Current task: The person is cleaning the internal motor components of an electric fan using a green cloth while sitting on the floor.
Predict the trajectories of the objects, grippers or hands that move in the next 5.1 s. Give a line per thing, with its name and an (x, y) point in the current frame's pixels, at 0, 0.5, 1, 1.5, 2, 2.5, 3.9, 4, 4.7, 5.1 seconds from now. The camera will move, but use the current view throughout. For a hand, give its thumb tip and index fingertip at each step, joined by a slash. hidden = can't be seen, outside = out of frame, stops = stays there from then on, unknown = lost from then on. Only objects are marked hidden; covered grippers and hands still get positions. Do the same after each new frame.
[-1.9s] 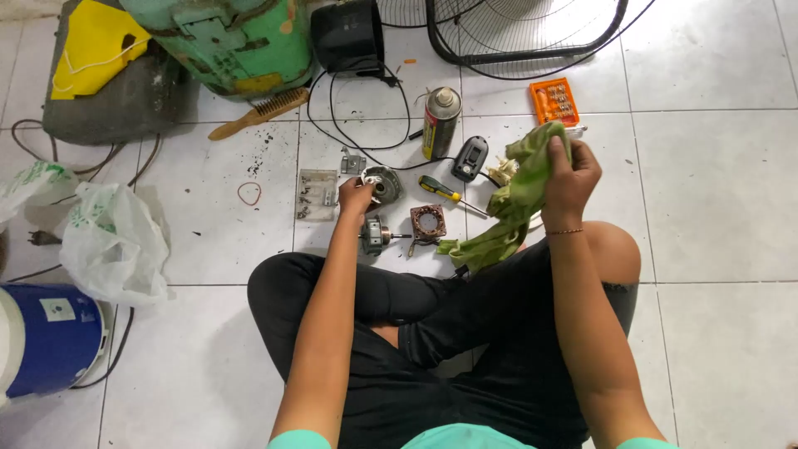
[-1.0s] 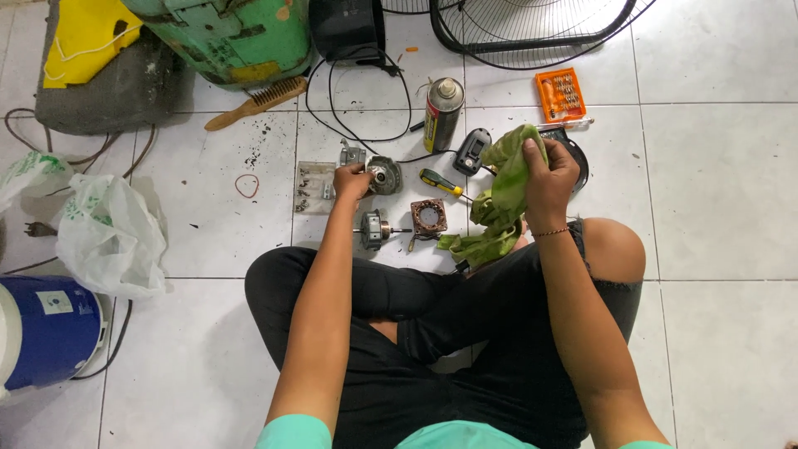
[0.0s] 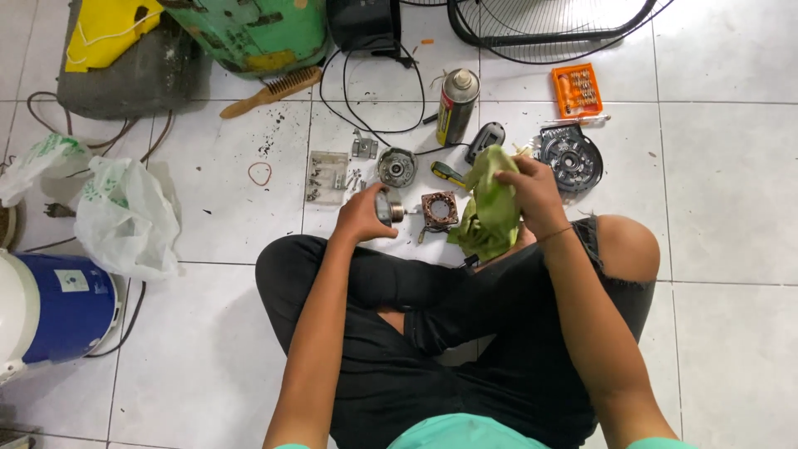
green cloth: (490, 206) (487, 229) (441, 197) (442, 221) (444, 224) (457, 227) (446, 233) (443, 233) (444, 199) (450, 218)
motor rotor with shaft and metal housing: (387, 211) (382, 203) (393, 213) (403, 221) (407, 221) (408, 227) (402, 223) (401, 222) (393, 212) (394, 214)
left hand: (398, 234)/(385, 190) (399, 223)/(383, 180) (422, 227)/(401, 201) (431, 244)/(416, 201) (425, 227)/(397, 240) (425, 232)/(400, 246) (416, 228)/(396, 242) (417, 227)/(395, 240) (381, 198)/(388, 223) (390, 203)/(398, 229)
right hand: (495, 177)/(498, 163) (492, 208)/(494, 197) (422, 219)/(409, 217) (424, 239)/(420, 205) (430, 240)/(420, 206) (425, 248)/(422, 220) (414, 216)/(428, 217) (415, 210)/(425, 218) (445, 172)/(448, 188) (415, 222)/(407, 208)

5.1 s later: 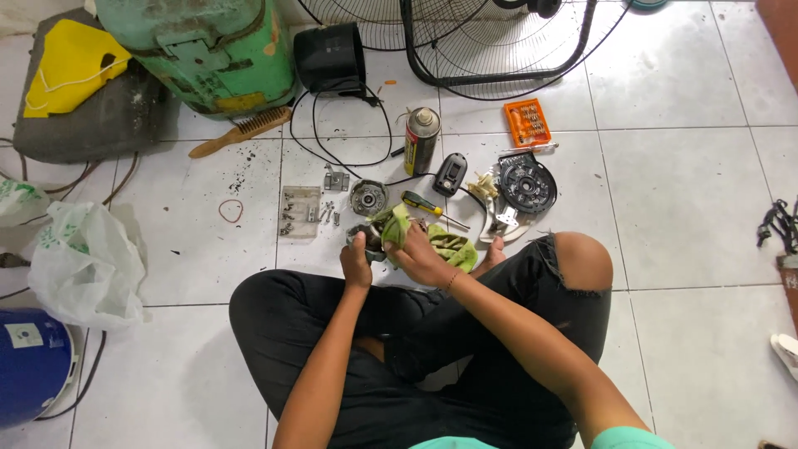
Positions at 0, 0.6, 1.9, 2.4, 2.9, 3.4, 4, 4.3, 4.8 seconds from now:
motor rotor with shaft and metal housing: (368, 241) (379, 246) (382, 248) (374, 240) (384, 249) (375, 245) (383, 251) (386, 254) (368, 246)
left hand: (365, 228)/(373, 254) (366, 228)/(378, 258) (378, 241)/(386, 264) (367, 234)/(379, 255) (386, 238)/(390, 258) (377, 241)/(385, 239) (375, 256)/(379, 241) (373, 242)/(388, 263) (365, 231)/(371, 257)
right hand: (391, 245)/(382, 232) (388, 254)/(396, 236) (389, 257)/(398, 240) (412, 218)/(421, 211) (401, 236)/(403, 220) (399, 243)/(392, 232) (406, 245)/(388, 237) (412, 254)/(394, 238) (394, 260)/(380, 253)

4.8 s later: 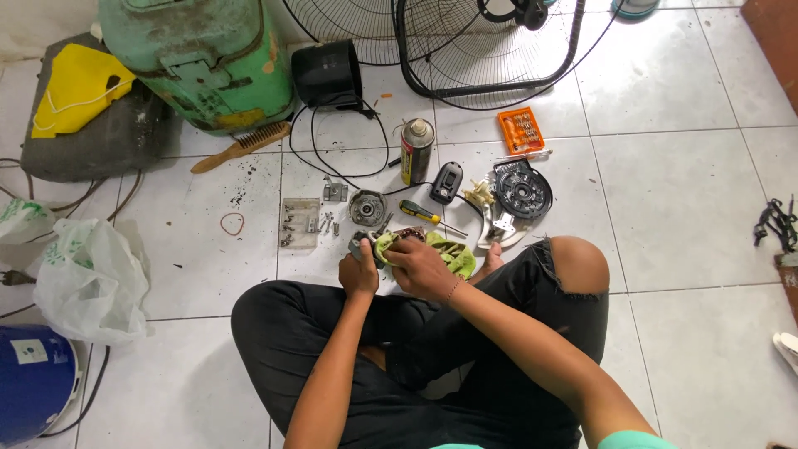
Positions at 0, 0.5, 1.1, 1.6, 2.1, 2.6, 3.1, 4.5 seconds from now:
green cloth: (430, 251) (424, 251) (422, 259) (427, 269) (417, 260) (414, 252) (442, 253) (427, 263)
motor rotor with shaft and metal housing: (368, 249) (381, 255) (384, 258) (394, 264) (387, 259) (373, 250) (364, 248) (394, 267)
left hand: (364, 235)/(370, 261) (396, 251)/(378, 273) (400, 262)/(378, 277) (411, 279)/(385, 277) (403, 263)/(383, 277) (374, 247)/(368, 272) (351, 238)/(361, 261) (377, 252)/(396, 265)
right hand: (393, 263)/(379, 256) (402, 250)/(390, 243) (396, 256)/(391, 249) (404, 247)/(414, 267) (401, 269)/(398, 245) (405, 245)/(405, 229) (393, 261)/(378, 257) (395, 248)/(390, 241)

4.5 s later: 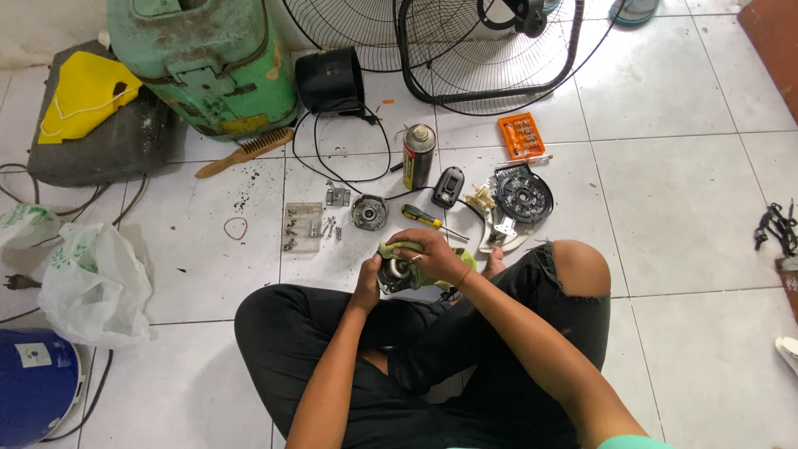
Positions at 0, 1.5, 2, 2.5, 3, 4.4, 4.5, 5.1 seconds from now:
green cloth: (428, 266) (412, 240) (423, 259) (429, 269) (426, 264) (414, 258) (413, 260) (406, 258)
motor rotor with shaft and metal housing: (395, 271) (380, 251) (383, 257) (385, 257) (385, 258) (387, 266) stops
left hand: (377, 256)/(397, 269) (373, 244)/(377, 268) (387, 255)/(376, 276) (398, 260)/(380, 278) (382, 249)/(380, 278) (403, 271)/(381, 283) (402, 269)/(381, 282) (388, 258)/(377, 283)
right hand: (395, 251)/(391, 244) (410, 222)/(398, 211) (399, 238)/(408, 239) (413, 235)/(416, 242) (408, 242)/(411, 240) (406, 285)/(400, 248) (406, 285)/(408, 258) (398, 277)/(390, 263)

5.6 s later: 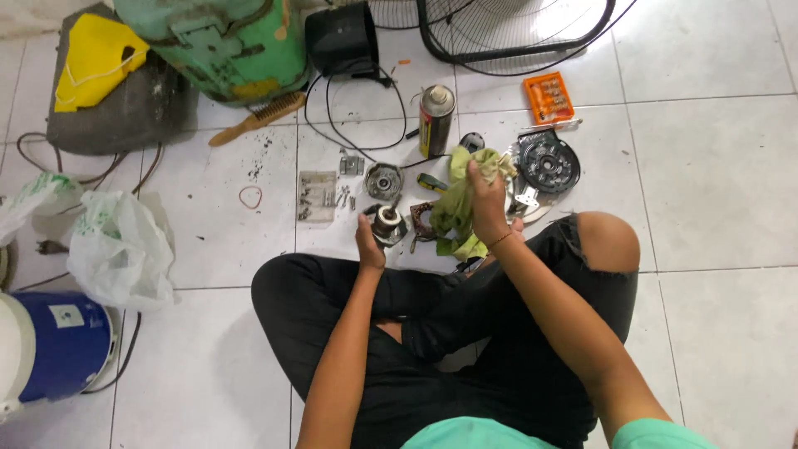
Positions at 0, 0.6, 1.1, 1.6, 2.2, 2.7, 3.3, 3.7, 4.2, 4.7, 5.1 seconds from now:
green cloth: (464, 203) (421, 239) (423, 247) (433, 229) (441, 243) (442, 243) (446, 239) (445, 244) (443, 245) (446, 241) (446, 240)
motor rotor with shaft and metal housing: (388, 226) (382, 233) (386, 233) (390, 238) (398, 241) (399, 238) (394, 234) (385, 233) (388, 232) (371, 227) (381, 229)
left hand: (361, 211)/(390, 220) (360, 222)/(383, 216) (364, 224)/(385, 212) (363, 225)/(389, 219) (371, 227)/(391, 229) (375, 222)/(384, 221) (376, 214)/(401, 239) (368, 223)/(384, 246) (380, 230)/(382, 248) (354, 220)/(379, 244) (381, 227)/(382, 250)
right hand: (470, 162)/(469, 172) (394, 243)/(415, 241) (401, 244)/(418, 238) (408, 228)/(406, 224) (418, 235)/(412, 230) (418, 230)/(411, 227) (410, 237)/(410, 231) (404, 250)/(396, 247) (406, 250)/(399, 253) (403, 248)/(405, 248) (398, 248)/(391, 238)

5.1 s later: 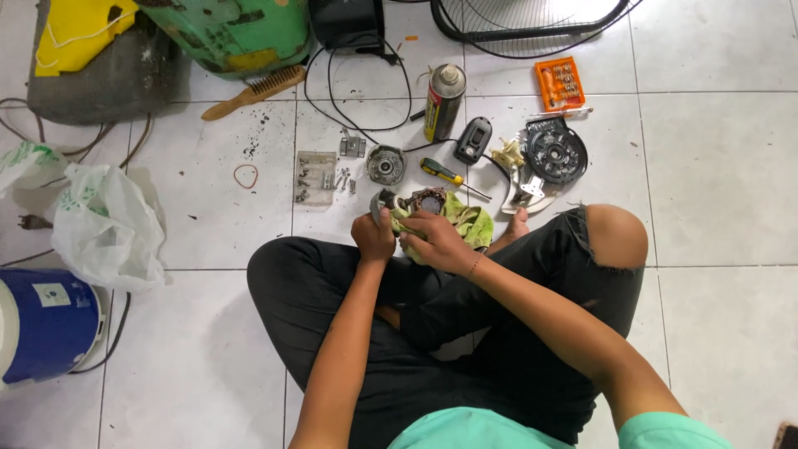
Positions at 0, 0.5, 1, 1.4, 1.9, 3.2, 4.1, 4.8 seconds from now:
motor rotor with shaft and metal housing: (385, 210) (393, 209) (392, 207) (394, 215) (399, 212) (383, 219) (390, 220) (362, 174)
left hand: (386, 207)/(386, 231) (398, 209)/(389, 232) (370, 206)/(388, 229) (374, 199)/(401, 202) (397, 204)/(396, 192) (355, 201)/(375, 192) (380, 197)/(373, 191) (388, 190)/(352, 165)
right hand: (403, 231)/(396, 220) (405, 221)/(401, 232) (414, 228)/(399, 212) (413, 238)/(398, 227) (424, 234)/(405, 217) (473, 188)/(459, 168) (416, 225)/(414, 214) (464, 163)/(464, 156)

